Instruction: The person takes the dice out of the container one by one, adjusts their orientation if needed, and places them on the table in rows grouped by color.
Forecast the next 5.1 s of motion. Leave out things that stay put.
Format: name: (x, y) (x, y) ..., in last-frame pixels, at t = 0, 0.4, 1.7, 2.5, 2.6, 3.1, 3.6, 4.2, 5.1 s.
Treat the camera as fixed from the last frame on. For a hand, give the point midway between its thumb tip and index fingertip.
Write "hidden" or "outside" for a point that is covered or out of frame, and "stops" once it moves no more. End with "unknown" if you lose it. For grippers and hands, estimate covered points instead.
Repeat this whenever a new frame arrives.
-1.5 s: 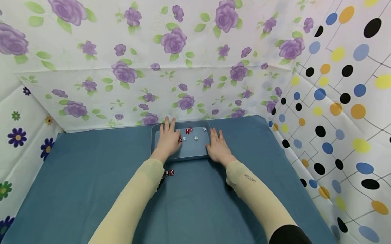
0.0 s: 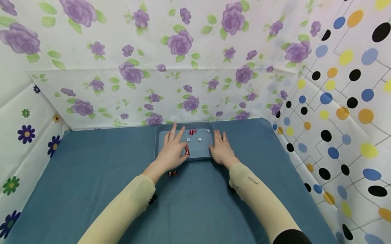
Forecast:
dark red die with white pips: (188, 152) (185, 162) (180, 172) stops
left hand: (186, 154) (184, 161) (178, 173) (179, 173) (179, 173) (179, 173) (180, 172) (183, 168) (186, 139)

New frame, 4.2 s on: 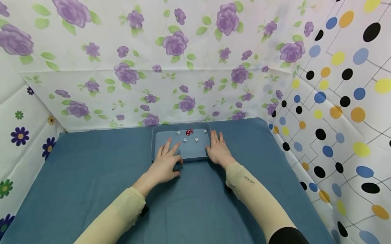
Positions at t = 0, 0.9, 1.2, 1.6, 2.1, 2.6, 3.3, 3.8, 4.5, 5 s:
large translucent red die: (188, 133) (188, 133) (188, 133) (188, 133) (189, 133) (190, 133) (190, 134) (190, 134) (187, 150) (183, 165)
left hand: (180, 169) (183, 139) (185, 133) (187, 131) (188, 132) (188, 132) (188, 134) (189, 135) (186, 152) (182, 168)

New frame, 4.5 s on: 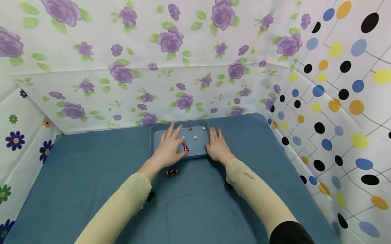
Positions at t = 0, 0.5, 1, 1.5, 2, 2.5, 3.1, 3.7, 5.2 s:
large translucent red die: (186, 148) (182, 164) (182, 171) stops
left hand: (184, 150) (181, 166) (180, 173) (182, 171) (179, 170) (180, 170) (183, 168) (183, 164) (186, 133)

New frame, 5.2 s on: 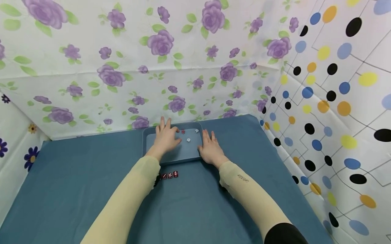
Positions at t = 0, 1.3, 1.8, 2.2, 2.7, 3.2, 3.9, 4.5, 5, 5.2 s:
small red die: (183, 131) hidden (182, 134) (182, 134) (182, 135) (182, 137) (182, 148) (184, 169) (181, 172) (181, 172)
left hand: (179, 136) (184, 133) (180, 133) (179, 136) (177, 135) (179, 136) (182, 151) (182, 169) (180, 173) (180, 173)

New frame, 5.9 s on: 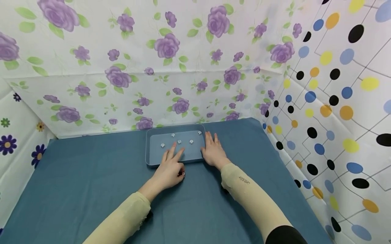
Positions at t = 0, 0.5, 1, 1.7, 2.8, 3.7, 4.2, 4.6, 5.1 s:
small white die: (162, 145) (162, 145) (162, 145) (162, 145) (162, 145) (163, 145) (161, 145) (160, 149) (158, 157)
left hand: (181, 173) (181, 173) (182, 173) (178, 167) (160, 144) (161, 146) (159, 145) (160, 150) (157, 158)

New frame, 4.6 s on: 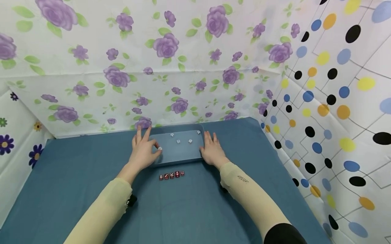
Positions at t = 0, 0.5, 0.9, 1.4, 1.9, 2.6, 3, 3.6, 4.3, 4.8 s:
small white die: (159, 148) (157, 157) (155, 163) (160, 180) (161, 185) stops
left hand: (159, 150) (156, 158) (155, 165) (159, 180) (160, 185) (160, 187) (159, 184) (164, 174) (166, 163) (172, 149)

